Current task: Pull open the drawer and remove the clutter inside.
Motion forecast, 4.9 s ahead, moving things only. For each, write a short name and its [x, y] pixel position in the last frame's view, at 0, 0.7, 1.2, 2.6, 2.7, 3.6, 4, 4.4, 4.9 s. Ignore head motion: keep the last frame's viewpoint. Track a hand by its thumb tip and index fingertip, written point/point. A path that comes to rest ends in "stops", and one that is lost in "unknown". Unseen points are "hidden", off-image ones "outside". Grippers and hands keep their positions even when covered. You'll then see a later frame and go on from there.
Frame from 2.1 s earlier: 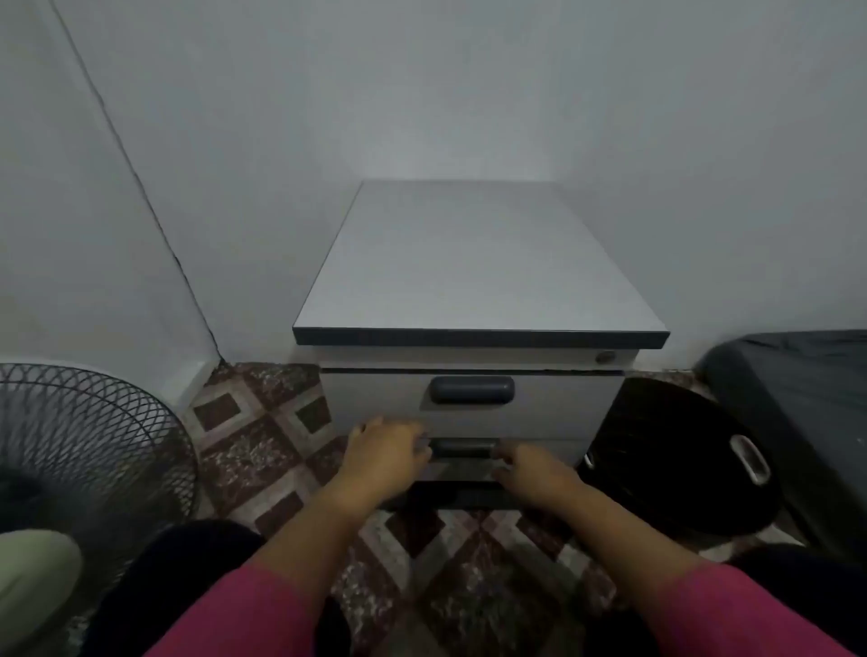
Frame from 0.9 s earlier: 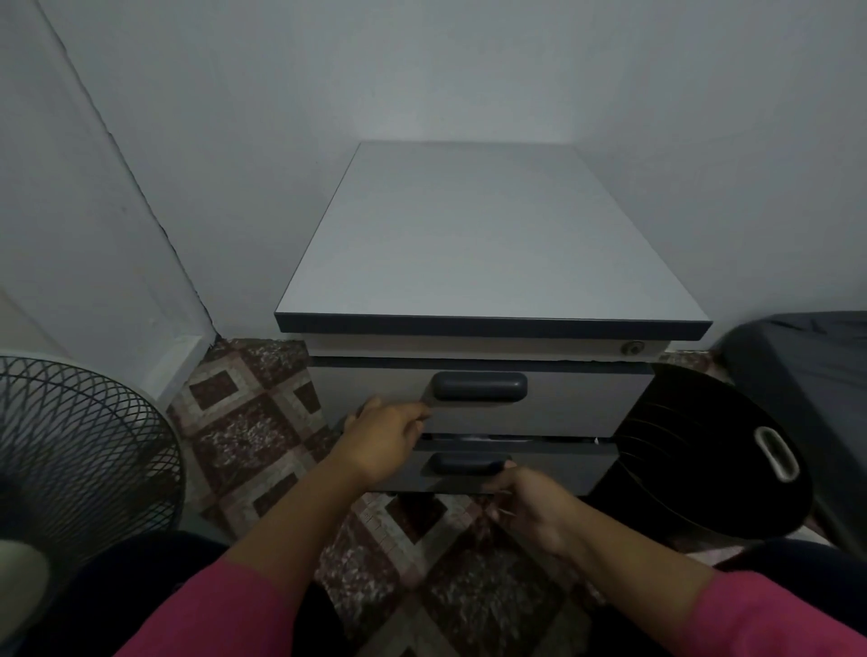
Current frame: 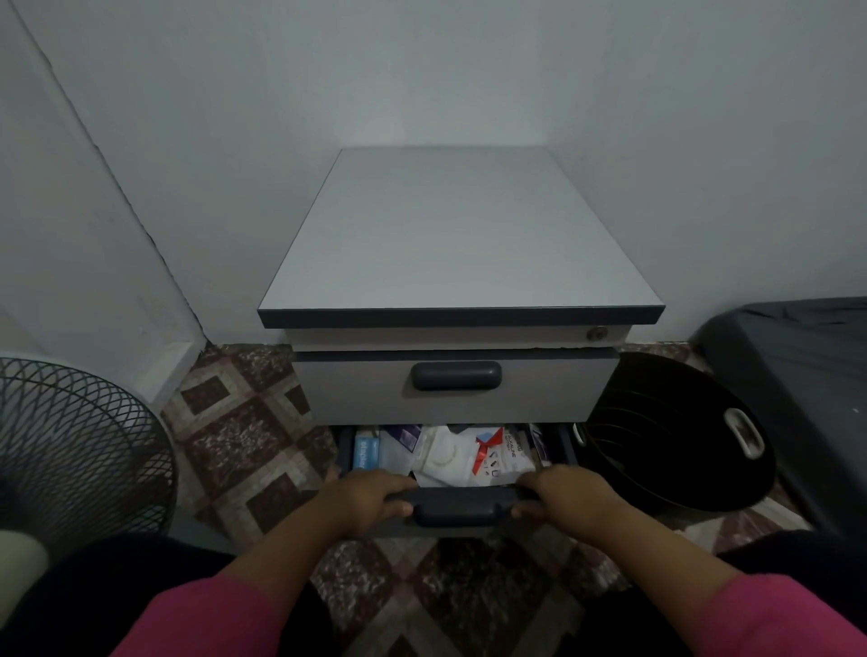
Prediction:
lower drawer with dark handle: [458, 485] [460, 517] [468, 514] [465, 518] [465, 518] [465, 518] [465, 518] [464, 529] [464, 553]
left hand: [412, 506]/[418, 484] [413, 561]/[424, 529] [425, 555]/[437, 530] [352, 372]/[353, 386] [351, 371]/[351, 385] [347, 370]/[357, 392] [407, 474]/[411, 482] [413, 558]/[409, 559] [408, 600]/[411, 606]
right hand: [510, 505]/[516, 484] [532, 556]/[526, 532] [541, 545]/[533, 517] [565, 394]/[569, 388] [564, 393]/[567, 384] [568, 390]/[613, 359] [535, 529]/[530, 525] [540, 558]/[530, 548] [549, 624]/[542, 605]

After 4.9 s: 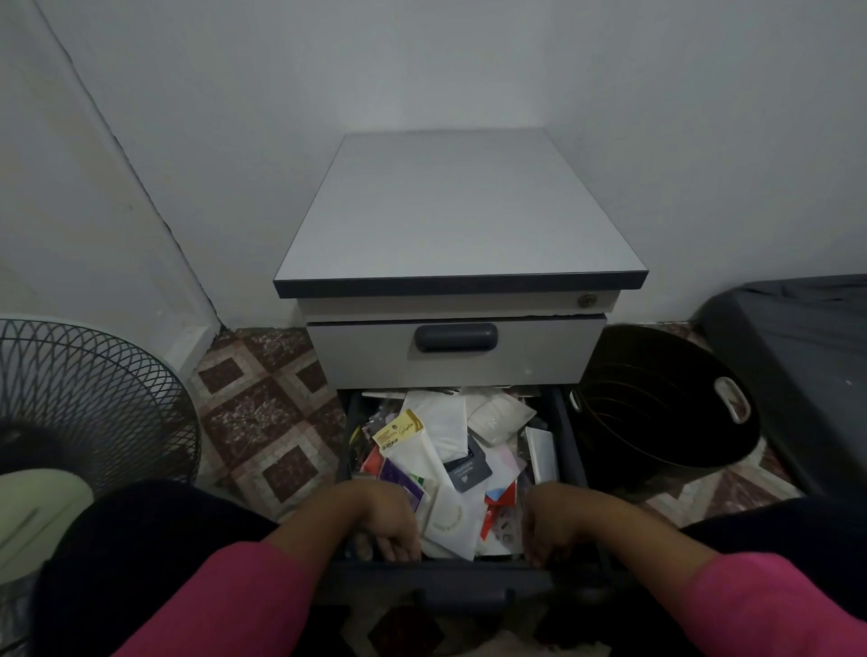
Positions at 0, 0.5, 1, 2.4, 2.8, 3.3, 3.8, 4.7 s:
lower drawer with dark handle: [461, 501] [464, 520] stops
bunch of white packets with gold circle logo: [433, 488] [433, 488] [441, 524] [451, 525] [453, 522] [456, 522] [454, 530] [457, 529]
white packet with printed label: [500, 419] [500, 419] [500, 419] [485, 461] [494, 458] [487, 454] [481, 458] [479, 458]
left hand: [410, 542]/[413, 550] [420, 577]/[418, 585] [425, 487]/[413, 446] [430, 526]/[448, 435] [433, 498]/[429, 469] [440, 501]/[438, 475] [451, 522]/[445, 489] [437, 502]/[442, 481]
right hand: [537, 563]/[533, 549] [535, 584]/[533, 574] [542, 470]/[553, 436] [479, 506]/[506, 445] [485, 467]/[514, 433] [464, 478]/[492, 433] [452, 486]/[485, 443] [468, 486]/[480, 466]

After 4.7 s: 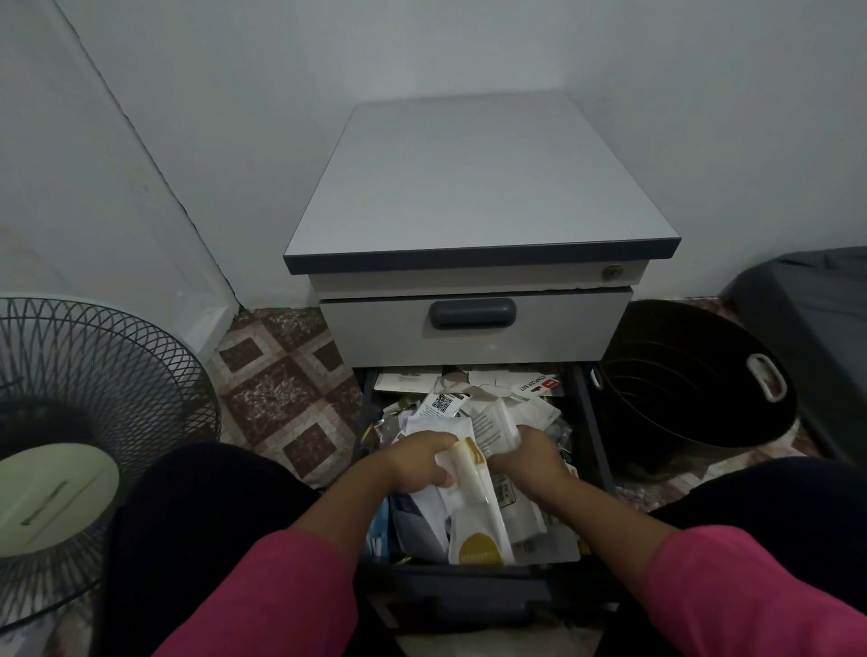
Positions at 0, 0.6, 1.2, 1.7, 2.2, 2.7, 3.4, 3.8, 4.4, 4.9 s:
black plastic basket: [694, 383] [694, 383] [694, 383] [694, 383] [694, 383] [694, 383] [706, 401] [707, 419] stops
bunch of white packets with gold circle logo: [473, 507] [482, 516] [478, 486] [480, 407] [615, 379] [667, 397] hidden hidden [664, 467] [664, 467]
white packet with printed label: [496, 436] [490, 439] [519, 437] [588, 405] [711, 389] [703, 425] hidden hidden hidden hidden
clear plastic packets with purple headers: [419, 526] [419, 526] [419, 526] [419, 526] [419, 526] [419, 526] [419, 526] [419, 526] [441, 515] [457, 476]
left hand: [453, 479]/[458, 459] [456, 492]/[473, 478] [441, 440]/[449, 418] [422, 411]/[427, 392] [600, 399]/[586, 392] [658, 352]/[652, 371] [538, 412]/[546, 413] [457, 421]/[467, 420] [445, 496]/[452, 436] [445, 445]/[430, 428]
right hand: [484, 464]/[496, 444] [465, 466]/[483, 454] [517, 440]/[516, 419] [602, 398]/[593, 380] [714, 365]/[737, 360] [710, 372]/[707, 374] [660, 449]/[645, 434] [611, 449]/[607, 444] [538, 479]/[546, 468] [529, 474]/[559, 458]

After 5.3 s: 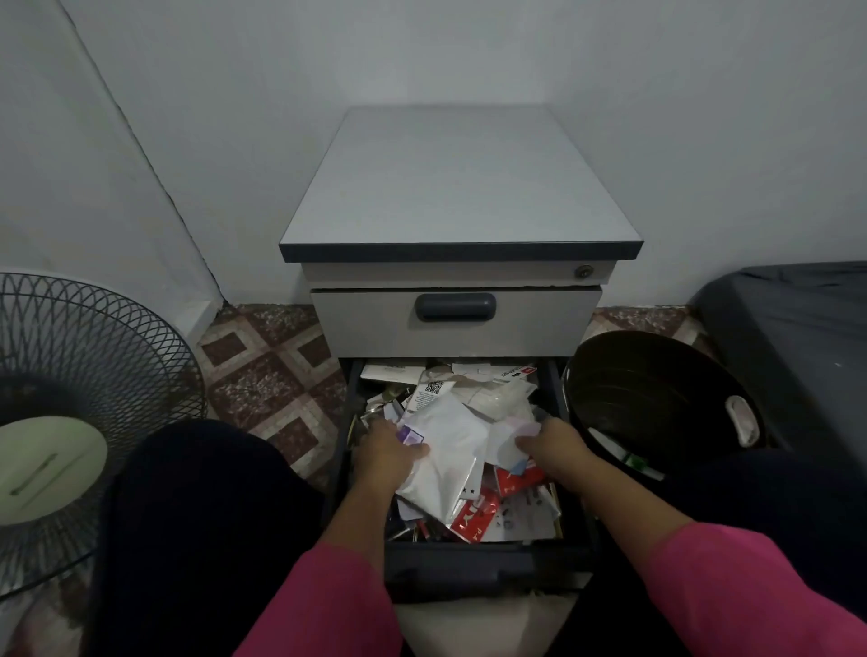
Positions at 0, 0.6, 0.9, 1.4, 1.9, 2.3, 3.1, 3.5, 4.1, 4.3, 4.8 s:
clear plastic packets with purple headers: [442, 455] [443, 454] [441, 448] [428, 400] [543, 414] [629, 408] [606, 420] stops
pale card with red packaging: [513, 451] [523, 453] [529, 432] [574, 409] [669, 391] [680, 425] [638, 446] stops
long white package with QR code: [428, 397] [428, 397] [428, 397] [428, 397] [428, 397] [428, 397] [428, 397] [457, 434] [475, 452] [473, 451] [463, 452]
dark stapler blister packaging: hidden hidden hidden hidden hidden [458, 432] [458, 432] [506, 453] [503, 468] stops
left hand: [429, 446]/[402, 435] [417, 445]/[397, 435] [418, 443]/[408, 440] [412, 395]/[408, 392] [512, 416]/[512, 403] [633, 389]/[620, 388] [436, 425]/[422, 400] [477, 437]/[451, 430] [474, 461]/[461, 419] [470, 437]/[453, 420] [464, 452]/[437, 412]
right hand: [517, 437]/[530, 433] [531, 437]/[540, 431] [545, 423]/[561, 412] [601, 400]/[602, 389] [711, 394]/[722, 388] [676, 378]/[708, 395] [551, 448]/[560, 461] [515, 449]/[516, 454] [492, 441]/[499, 448] [490, 423]/[495, 441] [490, 448]/[494, 453]

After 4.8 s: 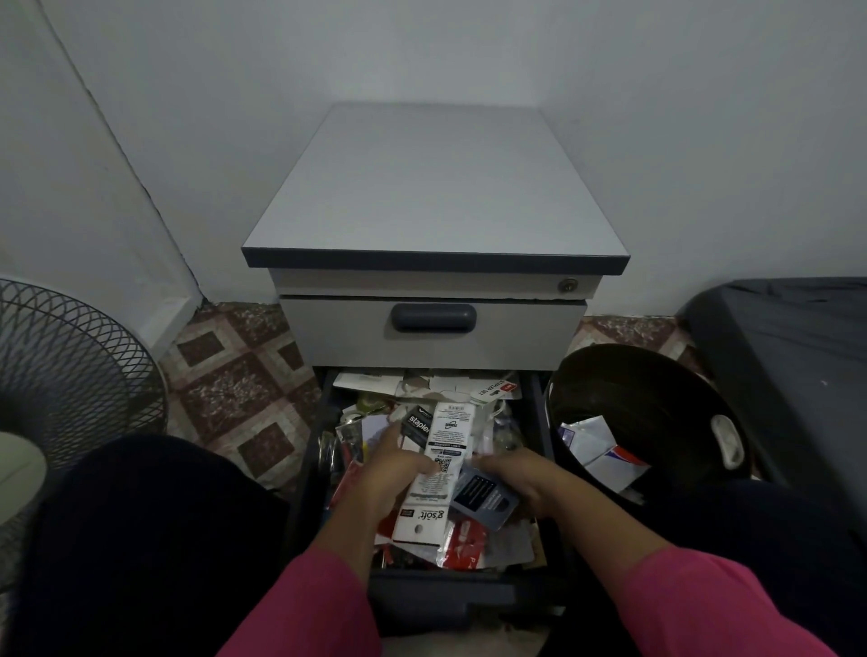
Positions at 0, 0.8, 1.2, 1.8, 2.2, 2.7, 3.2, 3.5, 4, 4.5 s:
long white package with QR code: [436, 473] [430, 479] [433, 461] [609, 428] [616, 453] hidden hidden hidden hidden hidden
dark stapler blister packaging: [481, 490] [476, 510] [500, 452] [667, 431] [633, 472] hidden hidden hidden hidden hidden
white punched card with red wrapper: [447, 477] [447, 477] [447, 477] [447, 477] [447, 477] [447, 477] [444, 479] [414, 482] [414, 483] [408, 479]
small white printed packet: [509, 543] [509, 543] [509, 543] [509, 543] [509, 543] [509, 543] [507, 530] [487, 504] [496, 514] [503, 514]
left hand: [437, 471]/[413, 427] [427, 468]/[434, 451] [430, 443]/[432, 438] [613, 414]/[610, 403] [570, 415]/[575, 405] [397, 450]/[399, 439] [429, 496]/[406, 472] [391, 493]/[371, 455] [387, 505]/[378, 483] [378, 497]/[384, 478]
right hand: [465, 467]/[470, 472] [469, 456]/[473, 453] [512, 418]/[523, 424] [636, 405]/[663, 395] [616, 395]/[628, 395] [520, 470]/[530, 472] [474, 532]/[482, 496] [471, 515]/[475, 446] [476, 493]/[482, 479] [508, 497]/[495, 460]

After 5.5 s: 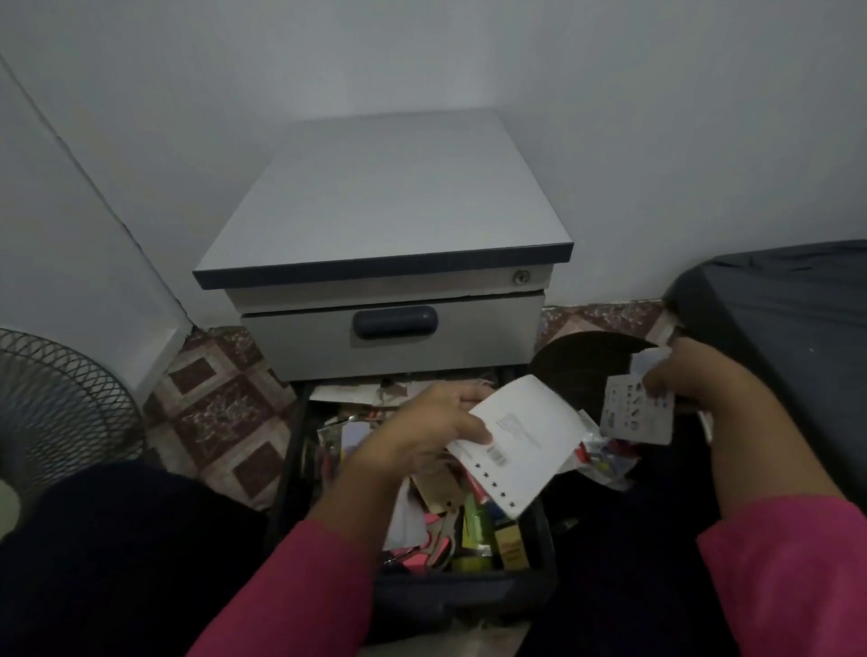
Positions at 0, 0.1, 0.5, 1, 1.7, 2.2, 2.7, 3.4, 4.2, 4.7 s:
white punched card with red wrapper: [519, 443] [549, 439] [585, 451] stops
white stapler set box: [345, 394] [345, 394] [345, 394] [345, 394] [344, 400] [345, 395] [360, 459] [361, 466] [352, 469] [376, 489]
torn white stapler set packaging: [417, 392] [417, 392] [417, 392] [417, 392] [438, 392] [431, 392] [450, 474] [425, 491] [450, 487] [474, 486]
left hand: [485, 442]/[505, 405] [529, 435]/[540, 405] [578, 415]/[558, 392] [394, 421]/[408, 395] [349, 454]/[377, 415] [362, 410]/[397, 384] [367, 520]/[408, 476] [346, 483]/[322, 434] [330, 457]/[340, 459] [375, 488]/[378, 466]
right hand: [650, 396]/[660, 378] [651, 393]/[664, 375] [630, 385]/[651, 359] [499, 412]/[495, 391] [431, 456]/[418, 387] [435, 434]/[416, 387] [491, 538]/[446, 489] [440, 512]/[463, 451] [448, 453]/[483, 435] [489, 470]/[505, 454]

